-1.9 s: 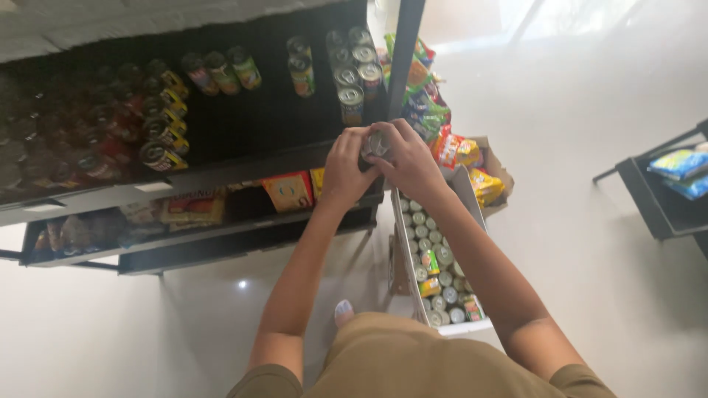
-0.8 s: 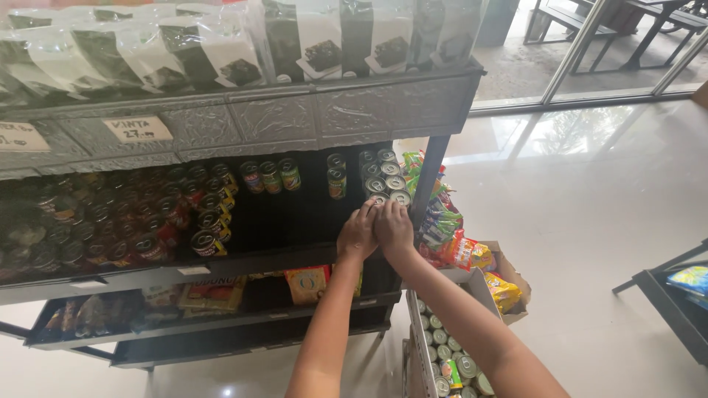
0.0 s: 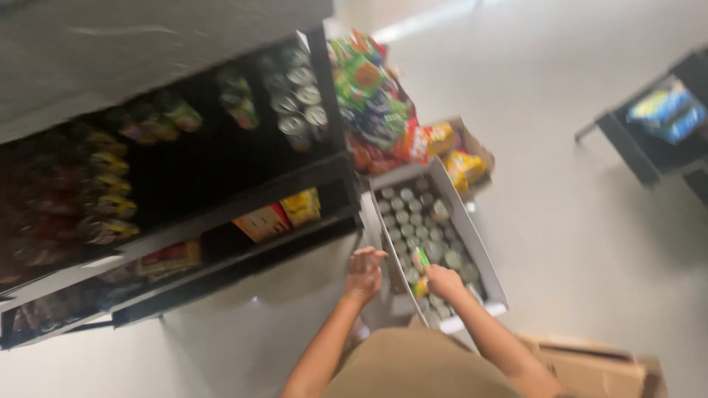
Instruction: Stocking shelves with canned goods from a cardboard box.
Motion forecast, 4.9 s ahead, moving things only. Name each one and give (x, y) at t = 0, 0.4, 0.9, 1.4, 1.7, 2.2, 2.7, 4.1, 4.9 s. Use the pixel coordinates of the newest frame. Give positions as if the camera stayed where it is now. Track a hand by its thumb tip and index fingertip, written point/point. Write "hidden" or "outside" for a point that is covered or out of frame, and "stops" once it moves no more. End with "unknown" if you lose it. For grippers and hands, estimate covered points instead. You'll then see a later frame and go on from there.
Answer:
yellow and blue 555 can: hidden (404, 275) (404, 275) (404, 275) (414, 274) (414, 283) (319, 298) (268, 251) (197, 230)
light green label can: hidden (432, 314) (432, 314) (432, 314) (432, 314) (460, 293) (375, 274) (259, 217) (174, 173)
left hand: (376, 267)/(382, 251) (389, 312)/(398, 302) (412, 285)/(413, 270) (421, 284)/(423, 259) (422, 276)/(427, 271) (418, 279)/(409, 265) (299, 281)/(320, 285) (226, 238)/(260, 225) (135, 214)/(174, 226)
right hand: (430, 277)/(428, 271) (465, 310)/(468, 303) (476, 297)/(484, 286) (468, 298)/(475, 283) (457, 309)/(446, 293) (457, 301)/(454, 289) (386, 253)/(376, 254) (261, 212)/(266, 196) (182, 172)/(177, 164)

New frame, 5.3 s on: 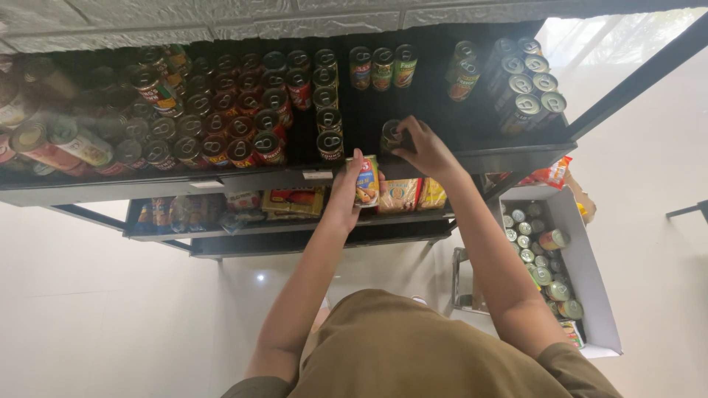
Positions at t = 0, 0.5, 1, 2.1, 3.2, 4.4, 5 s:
yellow and blue 555 can: (366, 182) (357, 167) (358, 161) (368, 94) (363, 87) (353, 81) (353, 81)
light green label can: (393, 136) (391, 127) (381, 130) (402, 108) hidden (388, 96) (383, 100)
blue and red label can: (361, 69) (361, 69) (361, 69) (361, 46) (351, 48) stops
left hand: (355, 149)/(375, 171) (319, 143)/(364, 148) (351, 139)/(358, 139) (376, 111)/(357, 77) (369, 117)/(352, 72) (341, 99)/(341, 91) (353, 105)/(348, 95)
right hand: (395, 152)/(402, 128) (389, 134)/(398, 115) (382, 145)/(387, 123) (368, 50)/(357, 16) (362, 102)/(354, 72) (387, 107)/(390, 80) (386, 69)/(391, 50)

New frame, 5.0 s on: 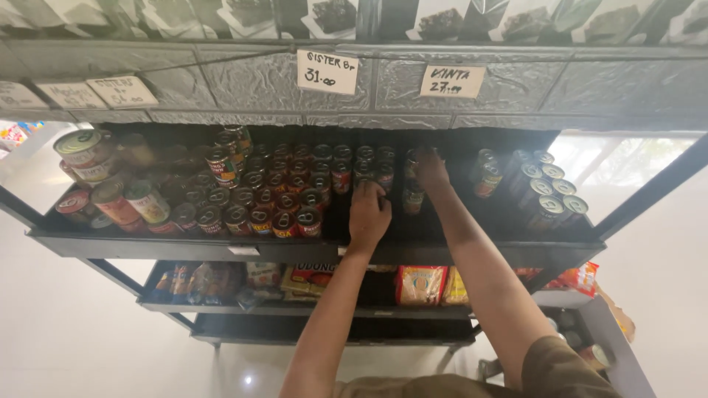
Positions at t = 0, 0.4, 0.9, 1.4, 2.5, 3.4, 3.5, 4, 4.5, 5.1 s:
light green label can: (413, 198) (413, 198) (404, 186) (405, 184) (420, 173) stops
left hand: (384, 201)/(380, 193) (384, 202)/(380, 196) (384, 204)/(380, 197) (386, 210)/(383, 204) (392, 213)/(391, 206) outside/(505, 395) outside outside outside outside
right hand: (411, 171)/(416, 156) (405, 162)/(407, 156) (400, 193)/(412, 177) (402, 199)/(401, 197) (416, 207)/(411, 188) outside outside outside outside outside

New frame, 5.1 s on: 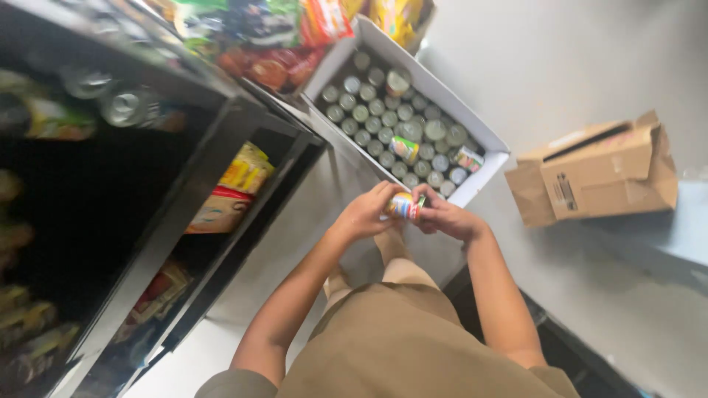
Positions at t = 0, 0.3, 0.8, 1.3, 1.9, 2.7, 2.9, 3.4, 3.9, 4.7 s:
yellow and blue 555 can: (405, 206) (314, 221) (88, 264) outside outside outside outside hidden hidden hidden
bright green and yellow can: (405, 149) (405, 149) (405, 149) (405, 149) (405, 149) (405, 149) (405, 149) (405, 149) (405, 149) (416, 165)
left hand: (400, 221)/(402, 186) (334, 236)/(309, 213) (133, 259)/(79, 253) (19, 260)/outside (20, 263)/outside (187, 257)/(170, 246) (276, 250)/(274, 234) (364, 222)/(370, 211) (396, 201)/(400, 185) (403, 199)/(403, 183)
right hand: (422, 211)/(416, 202) (317, 213)/(325, 195) (86, 274)/(62, 262) (6, 208)/outside outside (220, 244)/(205, 240) (322, 232)/(317, 224) (421, 210)/(421, 203) (460, 164)/(465, 155) (419, 176)/(405, 165)

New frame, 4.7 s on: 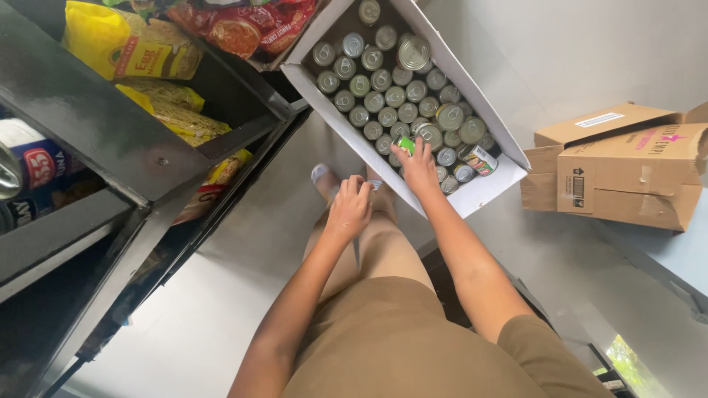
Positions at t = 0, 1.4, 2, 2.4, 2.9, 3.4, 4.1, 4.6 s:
bright green and yellow can: (406, 146) (406, 174) (396, 168) stops
green and red label can: hidden hidden hidden hidden hidden (380, 153) (370, 169) (386, 167)
bright green and yellow can: hidden hidden hidden hidden hidden hidden (365, 135) (382, 130)
left hand: (368, 203)/(370, 186) (341, 134)/(321, 101) (317, 137)/(313, 105) (311, 135)/(304, 115) (370, 171)/(363, 146) (369, 154)/(350, 143) (355, 171)/(333, 138) (370, 179)/(348, 148)
right hand: (407, 159)/(393, 145) (391, 176)/(390, 163) (386, 170)/(395, 159) (385, 181)/(386, 164) stops

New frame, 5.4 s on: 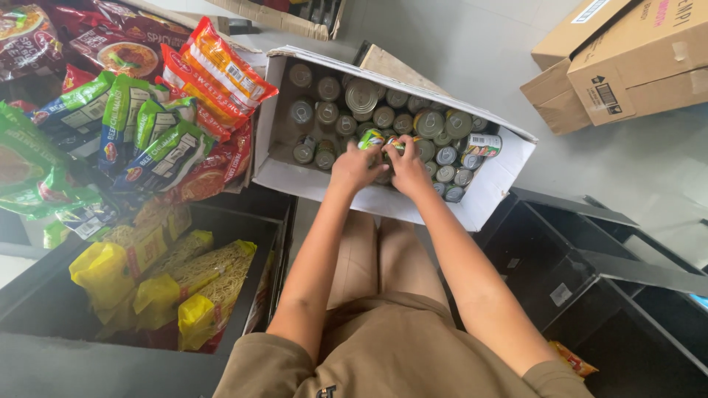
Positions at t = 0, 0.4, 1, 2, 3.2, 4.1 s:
bright green and yellow can: (395, 146) hidden hidden hidden (389, 147) (393, 127)
green and red label can: (378, 163) hidden hidden (353, 148) stops
dark label can with barcode: (301, 112) (301, 112) (295, 113) (308, 129) (286, 102) (286, 102)
blue can with red logo: hidden hidden hidden hidden (439, 150) (454, 132)
left hand: (387, 170)/(380, 152) (348, 121)/(341, 117) (336, 120)/(308, 102) (313, 130)/(294, 120) (411, 179)/(422, 165) (411, 131)/(415, 122)
right hand: (397, 172)/(385, 149) (380, 177)/(370, 142) (368, 179)/(361, 156) (390, 162)/(382, 150) (434, 166)/(446, 129) (437, 140)/(452, 121)

